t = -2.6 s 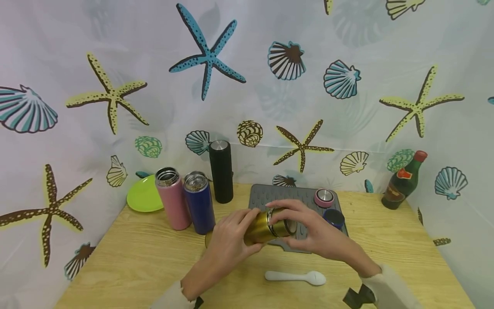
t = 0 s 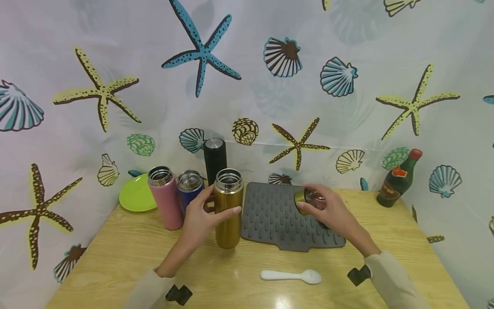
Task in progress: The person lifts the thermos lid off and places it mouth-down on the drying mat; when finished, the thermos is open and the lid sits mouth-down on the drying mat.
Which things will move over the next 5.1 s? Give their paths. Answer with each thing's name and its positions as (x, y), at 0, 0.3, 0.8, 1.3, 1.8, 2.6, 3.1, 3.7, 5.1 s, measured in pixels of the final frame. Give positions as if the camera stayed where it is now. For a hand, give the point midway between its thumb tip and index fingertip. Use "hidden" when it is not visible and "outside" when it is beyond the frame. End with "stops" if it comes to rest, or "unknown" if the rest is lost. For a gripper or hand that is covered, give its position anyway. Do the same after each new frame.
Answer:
gold thermos: (228, 213) (223, 208) (216, 210) (214, 212) (213, 217) stops
gold thermos lid: (307, 202) (314, 191) (309, 189) (306, 188) (301, 189) (297, 192) stops
left hand: (219, 192) (216, 194) (208, 194) (203, 196) (204, 200) (198, 206) (198, 207) (200, 205) (188, 142)
right hand: (283, 191) (292, 183) (287, 183) (284, 183) (279, 184) (277, 188) stops

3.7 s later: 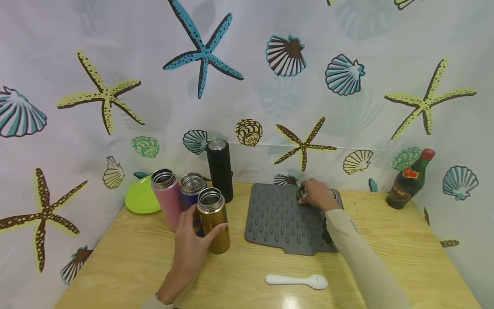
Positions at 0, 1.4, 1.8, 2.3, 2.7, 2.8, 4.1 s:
black thermos: (221, 175) (221, 175) (221, 175) (221, 175) (225, 177) (225, 177) (254, 142)
black thermos lid: (217, 148) (217, 148) (217, 148) (217, 148) (220, 148) (219, 149) (213, 97)
left hand: (203, 208) (190, 145) (199, 132) (212, 145) (214, 152) (214, 153) (214, 111)

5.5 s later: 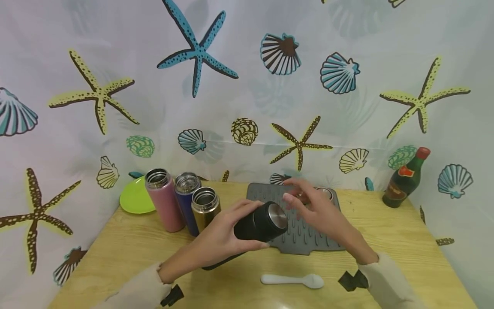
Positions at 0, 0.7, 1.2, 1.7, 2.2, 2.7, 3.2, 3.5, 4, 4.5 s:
black thermos: (240, 232) (244, 236) (247, 238) (247, 235) (245, 234) (244, 238) (245, 237) (244, 235) (242, 236) (247, 239)
black thermos lid: (272, 219) (272, 227) (281, 220) (282, 214) (285, 217) (283, 225) (283, 224) (281, 222) (279, 226) (285, 221)
left hand: (253, 216) (249, 223) (248, 226) (246, 223) (245, 223) (248, 227) (246, 225) (245, 224) (243, 225) (248, 227)
right hand: (267, 188) (242, 218) (254, 210) (259, 206) (263, 208) (265, 220) (267, 199) (265, 207) (264, 219) (261, 202)

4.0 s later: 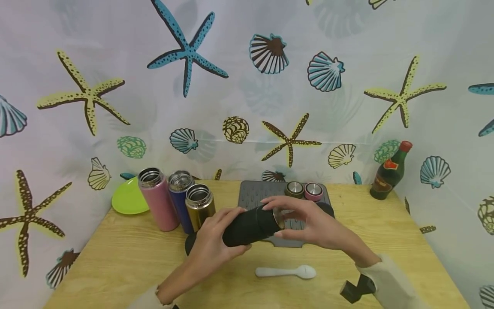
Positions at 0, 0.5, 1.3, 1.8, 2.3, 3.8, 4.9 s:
black thermos: (235, 231) (240, 234) (236, 235) (237, 236) (236, 235) (232, 236) (185, 227)
black thermos lid: (270, 220) (276, 214) (272, 221) (269, 220) (270, 219) (267, 222) (297, 199)
left hand: (237, 221) (241, 222) (237, 224) (237, 226) (236, 224) (230, 226) (176, 209)
right hand: (256, 214) (253, 198) (254, 227) (252, 193) (247, 210) (248, 217) (275, 192)

